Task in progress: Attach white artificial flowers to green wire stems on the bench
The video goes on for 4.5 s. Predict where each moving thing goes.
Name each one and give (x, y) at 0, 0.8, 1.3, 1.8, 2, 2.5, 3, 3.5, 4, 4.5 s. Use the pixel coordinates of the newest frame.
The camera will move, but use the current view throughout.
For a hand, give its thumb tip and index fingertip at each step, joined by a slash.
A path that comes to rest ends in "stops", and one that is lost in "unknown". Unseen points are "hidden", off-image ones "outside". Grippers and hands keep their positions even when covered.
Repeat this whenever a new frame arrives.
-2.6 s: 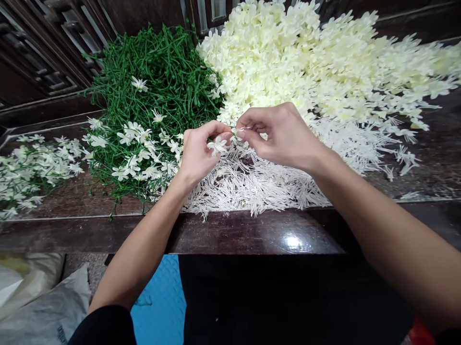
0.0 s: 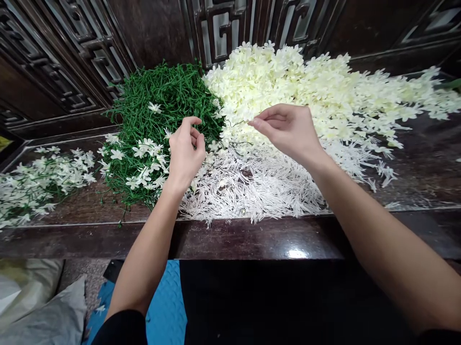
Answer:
green wire stem with white flowers: (237, 126) (238, 123) (235, 121) (242, 126) (235, 130) (226, 144) (231, 146) (238, 139) (242, 144) (242, 144)
forked green wire stem: hidden hidden hidden hidden hidden hidden hidden (183, 136) (183, 129) (157, 126)
left hand: (199, 136)/(206, 123) (219, 159)/(232, 143) (225, 145)/(224, 135) (205, 124)/(204, 124) (204, 123)/(201, 125) (212, 141)/(215, 146) (214, 151)/(217, 146) (202, 133)/(188, 113) (195, 118)/(192, 120) (169, 107)/(158, 99)
right hand: (248, 128)/(254, 124) (244, 139)/(244, 134) (243, 140)/(240, 128) (244, 137)/(244, 125) (241, 141)/(236, 125) (227, 168)/(220, 145) (229, 162)/(230, 162) (240, 148)/(239, 144) (262, 127)/(255, 125) (260, 141)/(251, 145)

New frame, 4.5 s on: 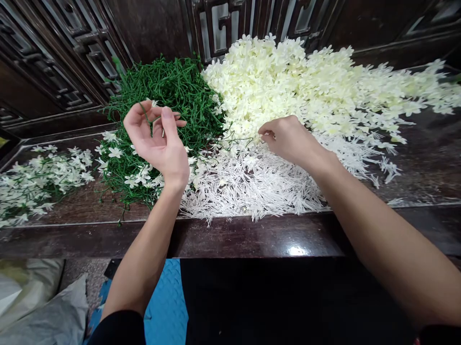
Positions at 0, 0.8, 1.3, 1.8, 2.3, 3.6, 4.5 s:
forked green wire stem: (155, 122) (219, 151) (218, 153) (216, 153) (214, 152) (215, 153) (218, 155)
left hand: (166, 102)/(155, 94) (241, 144)/(239, 141) (244, 146)/(238, 149) (235, 145)/(234, 145) (232, 145)/(234, 144) (234, 146)/(235, 146) (239, 151)/(239, 149)
right hand: (261, 138)/(251, 142) (242, 145)/(237, 125) (240, 145)/(246, 138) (249, 168)/(252, 173) (251, 169)/(254, 175) (254, 165)/(252, 168) (237, 153)/(237, 158)

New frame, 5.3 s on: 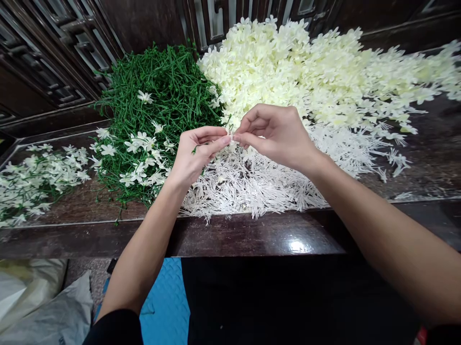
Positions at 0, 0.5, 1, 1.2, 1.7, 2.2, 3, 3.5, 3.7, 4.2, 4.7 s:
forked green wire stem: (212, 145) (213, 143) (220, 142) (226, 138) (228, 135) (229, 137) (231, 133) (230, 133) (229, 133) (228, 124) (219, 128)
small white flower: (233, 139) (232, 133) (241, 138) (246, 133) (242, 130) (241, 136) (240, 129) (237, 132) (237, 133) hidden hidden
left hand: (239, 141)/(229, 135) (239, 138)/(231, 131) (237, 146)/(230, 134) (225, 161)/(226, 128) (228, 134)/(231, 138) (233, 132)/(232, 142) (233, 130)/(234, 134) (230, 131)/(231, 136) (230, 131)/(231, 138) (229, 125)/(229, 127) (220, 123)/(224, 119)
right hand: (230, 140)/(239, 138) (223, 147)/(227, 128) (233, 139)/(239, 140) (238, 132)/(245, 132) (235, 132)/(243, 131) (229, 139)/(238, 138) (230, 134)/(237, 136) (232, 134)/(238, 138) (236, 134)/(237, 140) (239, 116)/(241, 122) (248, 154)/(242, 153)

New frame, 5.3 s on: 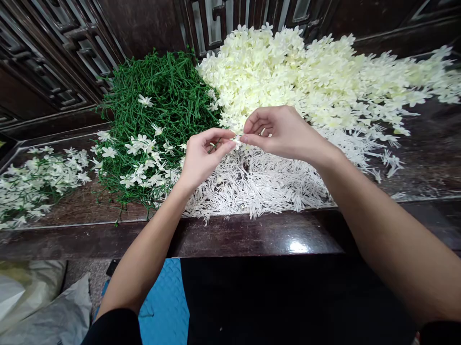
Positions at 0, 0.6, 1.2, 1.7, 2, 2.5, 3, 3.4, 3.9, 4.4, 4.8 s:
forked green wire stem: (225, 143) (220, 141) (220, 141) (223, 138) (224, 139) (224, 140) (225, 139) (227, 139) (224, 133) (228, 133) (226, 129)
small white flower: (237, 141) (233, 141) (233, 141) (233, 133) (233, 136) (232, 138) (234, 138) (235, 139) (238, 140) (237, 134) (242, 128)
left hand: (236, 145)/(237, 139) (230, 139)/(231, 139) (231, 139)/(231, 138) (229, 137)/(230, 134) (232, 139)/(232, 136) (238, 143)/(232, 137) (235, 143)/(231, 133) (241, 146)/(234, 136) (217, 120)/(216, 120) (239, 140)/(231, 137) (228, 135)/(228, 138)
right hand: (232, 143)/(243, 141) (244, 168)/(258, 168) (243, 153)/(242, 151) (231, 139)/(236, 136) (230, 142)/(233, 140) (231, 142)/(230, 141) (228, 151)/(232, 134) (226, 154)/(235, 148) (227, 150)/(237, 147) (227, 140)/(234, 138) (230, 137)/(242, 132)

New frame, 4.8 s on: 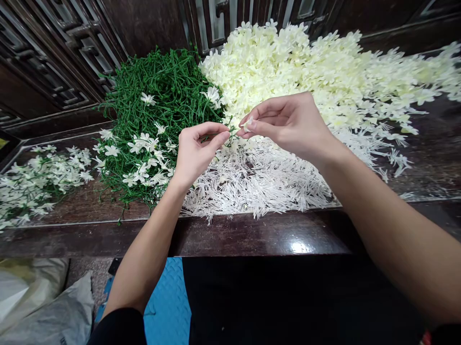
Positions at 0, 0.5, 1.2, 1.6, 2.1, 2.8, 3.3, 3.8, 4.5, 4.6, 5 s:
forked green wire stem: (230, 127) (229, 129) (228, 129) (227, 130) (226, 129) (231, 101) (242, 86) (240, 92) hidden hidden hidden
forked green wire stem: hidden hidden hidden hidden hidden hidden (210, 142) (191, 122) (182, 120) (189, 126) (224, 135)
small white flower: (212, 96) (210, 96) (202, 100) (200, 101) (201, 104) hidden hidden hidden hidden hidden hidden
small white flower: (247, 126) (241, 136) (238, 137) (236, 136) (235, 140) (258, 107) (269, 96) (264, 103) hidden hidden hidden
left hand: (231, 134)/(232, 136) (234, 139)/(236, 140) (239, 137)/(234, 143) (235, 137)/(235, 142) (232, 140)/(236, 144) (216, 119)/(220, 109) (199, 149)/(214, 139) (195, 120)/(201, 121) (190, 107)/(195, 106) (197, 110)/(200, 107) (228, 144)/(233, 120)
right hand: (235, 135)/(247, 130) (231, 144)/(240, 143) (233, 144)/(235, 145) (231, 143)/(235, 143) (235, 142)/(233, 146) (249, 114)/(256, 115) (263, 99)/(270, 105) (255, 105)/(263, 111) (249, 126)/(246, 124) (253, 132)/(255, 133) (251, 149)/(251, 144)

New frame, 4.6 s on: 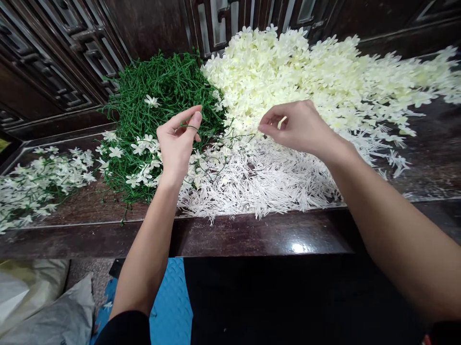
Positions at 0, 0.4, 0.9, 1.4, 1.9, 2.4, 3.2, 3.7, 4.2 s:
forked green wire stem: (192, 127) (226, 137) (234, 142) (232, 147) (228, 146) (231, 148) (231, 141) (232, 135) (236, 133)
small white flower: hidden (253, 145) (249, 143) (243, 145) (238, 141) (240, 142) (242, 139) stops
left hand: (200, 113)/(203, 109) (231, 146)/(236, 122) (240, 142)/(243, 138) (239, 142)/(240, 140) (233, 138)/(235, 140) (242, 143)/(239, 141) (241, 141)/(233, 136) (240, 141)/(235, 134) (239, 138)/(233, 129)
right hand: (254, 134)/(256, 134) (252, 151)/(252, 145) (250, 150)/(250, 138) (251, 157)/(256, 158) (242, 145)/(247, 145) (233, 147)/(243, 145) (234, 152)/(241, 139) (232, 154)/(241, 138) (234, 154)/(245, 143)

